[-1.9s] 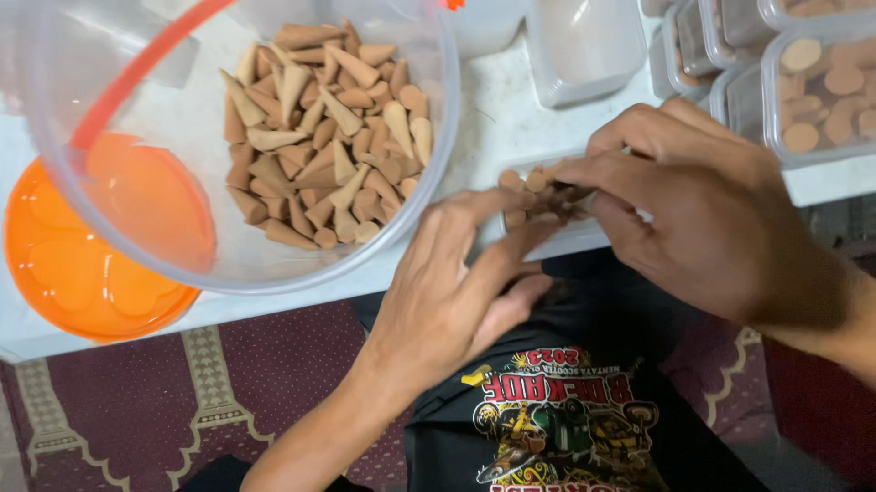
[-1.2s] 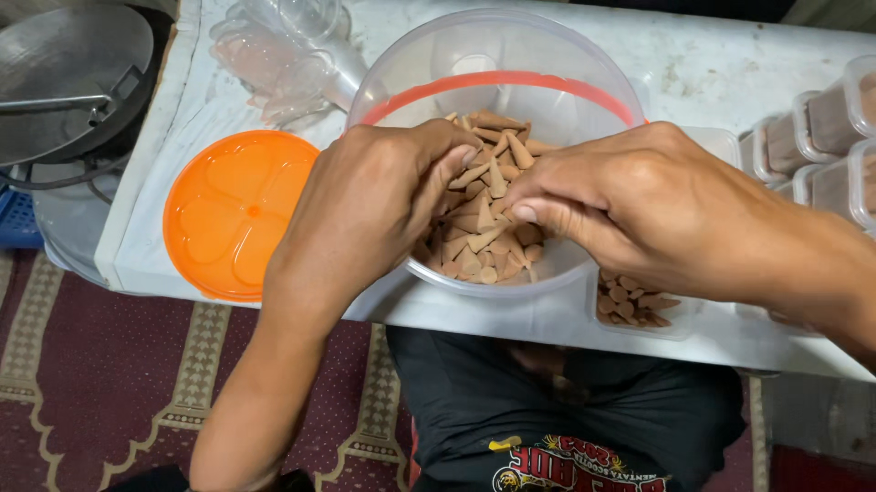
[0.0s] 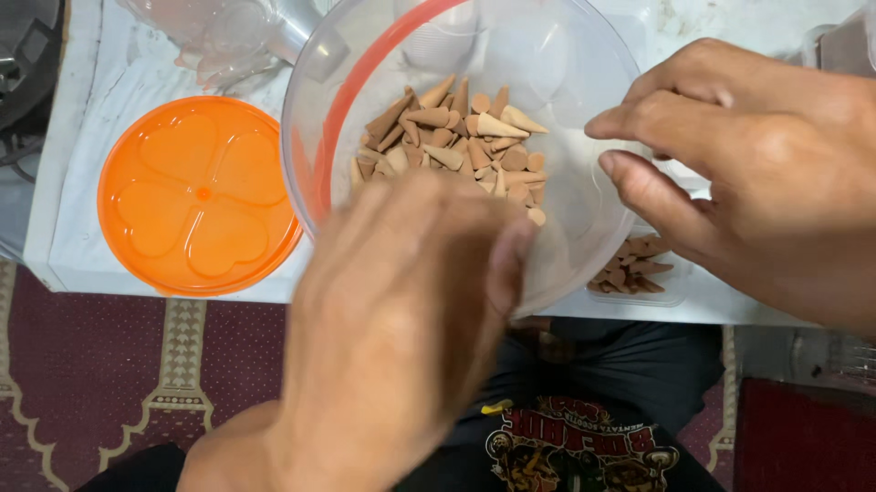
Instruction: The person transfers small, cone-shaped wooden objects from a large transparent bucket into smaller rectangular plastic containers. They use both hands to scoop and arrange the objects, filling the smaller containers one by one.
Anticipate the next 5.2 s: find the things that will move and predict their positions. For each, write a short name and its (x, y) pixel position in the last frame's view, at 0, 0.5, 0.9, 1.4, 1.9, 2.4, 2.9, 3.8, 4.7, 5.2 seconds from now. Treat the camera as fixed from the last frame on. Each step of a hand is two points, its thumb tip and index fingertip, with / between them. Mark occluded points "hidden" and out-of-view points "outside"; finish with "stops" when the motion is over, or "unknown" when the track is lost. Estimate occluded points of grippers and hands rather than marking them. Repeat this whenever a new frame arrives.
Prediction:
large clear bucket with orange handle: (463, 150) (463, 150) (527, 188) (525, 181) (490, 167) (459, 149) stops
small tan wooden cone: hidden hidden hidden hidden (572, 191) (738, 253) (688, 255) (672, 265) (666, 260) hidden
left hand: (522, 233)/(509, 230) (510, 272)/(523, 241) (496, 207)/(470, 193) (450, 195)/(473, 176) (408, 152)/(411, 143) (688, 272)/(692, 253) (664, 281)/(673, 258) (644, 285)/(635, 275) (642, 292)/(637, 276) (651, 320)/(678, 265)
right hand: (609, 147)/(594, 124) (655, 66)/(600, 60) (605, 169)/(569, 186) (560, 187)/(554, 177) (588, 203)/(564, 201) (755, 252)/(734, 236) (690, 260)/(715, 275) (681, 267)/(685, 283) (677, 263)/(702, 293) (701, 155)/(702, 152)

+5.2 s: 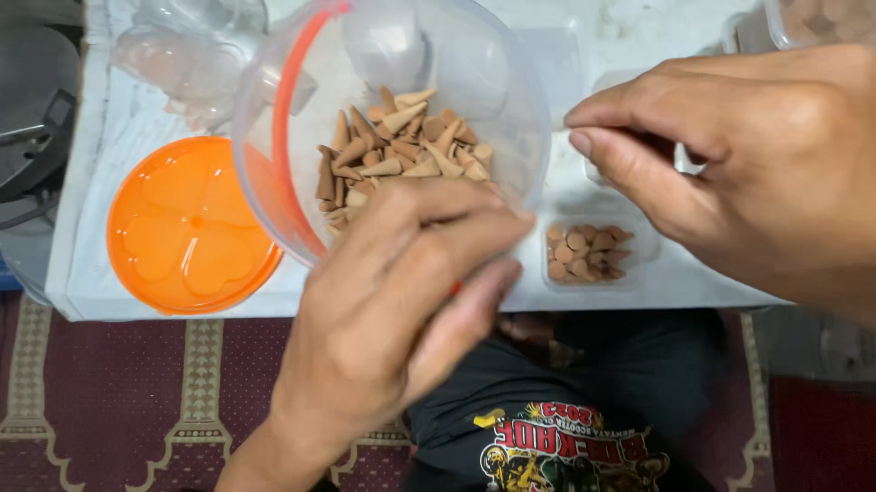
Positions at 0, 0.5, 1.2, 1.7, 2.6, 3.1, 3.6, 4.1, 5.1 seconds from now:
large clear bucket with orange handle: (393, 137) (409, 161) (449, 174) (448, 171) (423, 157) (419, 137) stops
small brown wooden cone: hidden hidden hidden hidden (435, 109) (671, 222) (630, 244) (628, 246) hidden
left hand: (506, 265)/(514, 213) (416, 203)/(395, 180) (373, 204)/(384, 144) (381, 180)/(387, 162) (352, 140)/(366, 124) (553, 263)/(567, 245) (618, 266)/(637, 251) (607, 256)/(617, 241) (541, 317)/(566, 279)
right hand: (565, 126)/(571, 124) (501, 130)/(502, 145) (476, 147)/(444, 136) (459, 141)/(442, 151) (449, 130)/(453, 113) (659, 225)/(663, 209) (632, 251)/(646, 258) (662, 258)/(637, 249) (571, 222)/(567, 228)

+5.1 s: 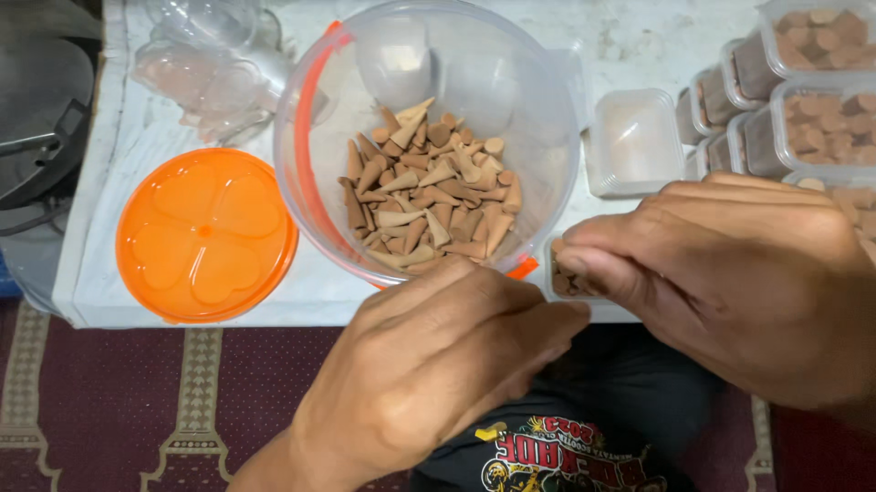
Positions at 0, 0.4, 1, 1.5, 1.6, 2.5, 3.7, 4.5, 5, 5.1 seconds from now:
large clear bucket with orange handle: (427, 150) (427, 150) (441, 168) (458, 171) (457, 170) (456, 171) (426, 180) stops
small brown wooden cone: hidden hidden hidden hidden hidden hidden (676, 277) (633, 273) (606, 272) (602, 270)
left hand: (549, 344)/(572, 308) (401, 231)/(399, 233) (369, 156)/(378, 158) (371, 170)/(385, 175) (371, 163)/(385, 166) (371, 158)/(384, 162) (625, 288)/(653, 259) (603, 274)/(603, 233) (581, 274)/(581, 225) (582, 274)/(582, 226)
right hand: (576, 251)/(571, 256) (468, 252)/(443, 226) (464, 190)/(426, 209) (417, 163)/(447, 178) (406, 157)/(438, 171) (401, 163)/(434, 178) (679, 285)/(665, 265) (647, 283)/(645, 273) (610, 277)/(612, 272) (612, 276)/(613, 273)

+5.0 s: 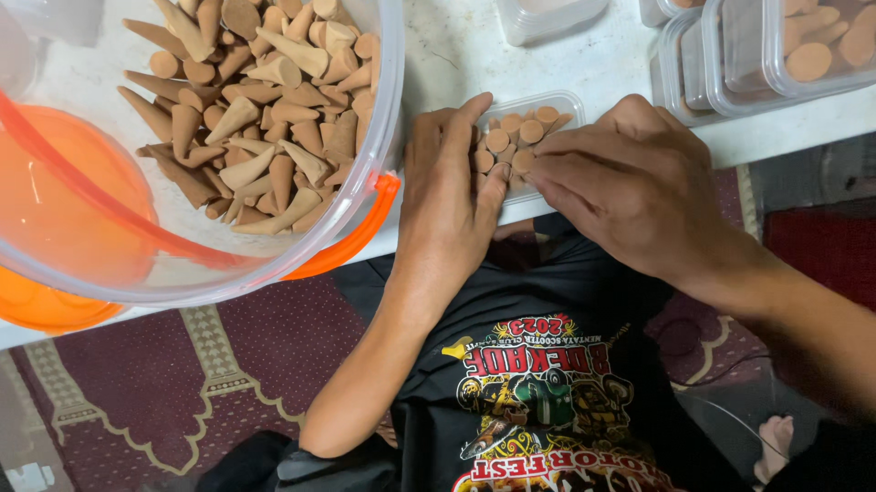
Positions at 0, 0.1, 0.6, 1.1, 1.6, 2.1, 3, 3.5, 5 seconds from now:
large clear bucket with orange handle: (192, 109) (192, 109) (192, 109) (192, 109) (192, 109) (192, 109) (192, 109) (192, 84) (313, 94)
left hand: (497, 170)/(484, 100) (498, 171)/(485, 101) (492, 170)/(482, 96) (493, 146)/(476, 88) (494, 136)/(488, 95) (505, 154)/(485, 94) (527, 220)/(519, 157) (505, 210)/(484, 126) (155, 133)/(200, 108)
right hand: (533, 168)/(532, 162) (535, 167)/(534, 163) (548, 165)/(519, 163) (602, 116)/(545, 109) (564, 133)/(534, 140) (612, 134)/(575, 104) (595, 155)/(576, 136) (571, 118)/(543, 114) (348, 61)/(370, 89)

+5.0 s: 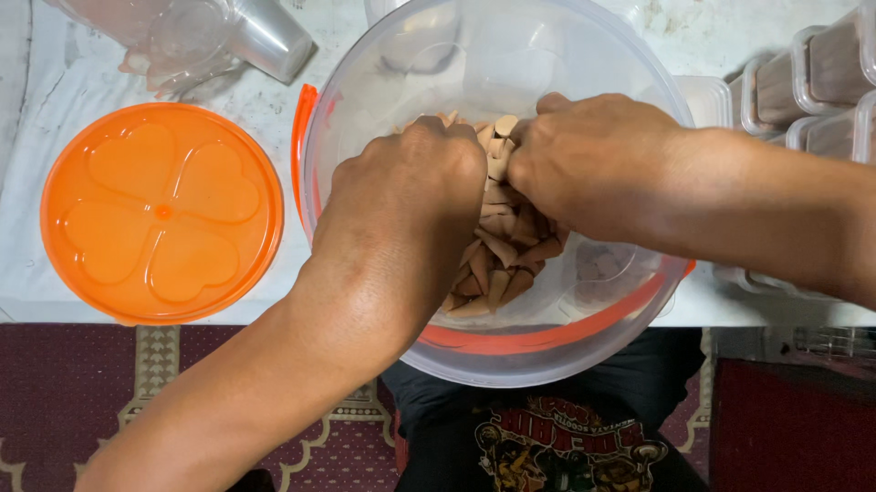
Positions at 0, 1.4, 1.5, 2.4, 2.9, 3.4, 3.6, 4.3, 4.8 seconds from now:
large clear bucket with orange handle: (500, 184) (459, 180) (442, 175) (409, 174) (442, 168) (515, 210) (515, 210) (502, 211) (514, 276)
left hand: (416, 187)/(448, 178) (660, 337)/(684, 295) (650, 317)/(664, 268) (637, 300)/(640, 236) (632, 368)/(639, 284) outside/(615, 480) outside/(572, 435) (421, 257)/(448, 221) (485, 358)/(488, 356)
right hand: (550, 175)/(550, 195) (691, 265)/(694, 258) (682, 265)/(684, 257) (671, 275)/(668, 256) (737, 255)/(727, 232) (591, 269)/(571, 252) (592, 270)/(571, 254) (547, 256)/(556, 268) (609, 290)/(611, 306)

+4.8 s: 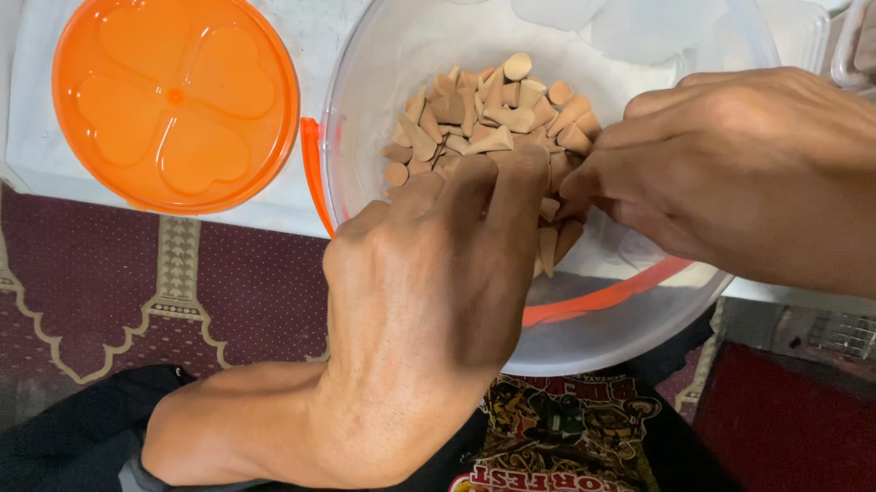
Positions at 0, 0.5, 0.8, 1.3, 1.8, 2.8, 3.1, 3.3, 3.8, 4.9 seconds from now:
large clear bucket with orange handle: (545, 157) (553, 162) (553, 167) (554, 153) (543, 150) (532, 119) stops
left hand: (505, 221)/(508, 218) (488, 213)/(531, 176) (466, 196)/(516, 145) (427, 185)/(458, 136) (409, 148)/(449, 115) (458, 49)/(460, 25) (465, 31)/(452, 14) (434, 47)/(430, 62) stops
right hand: (640, 194)/(639, 211) (607, 211)/(557, 204) (595, 230)/(548, 224) (589, 195)/(550, 247) (541, 156)/(553, 172) (528, 70)/(489, 114) (557, 50)/(524, 61) (513, 53)/(522, 77) (497, 60)/(528, 85) (502, 55)/(547, 79)

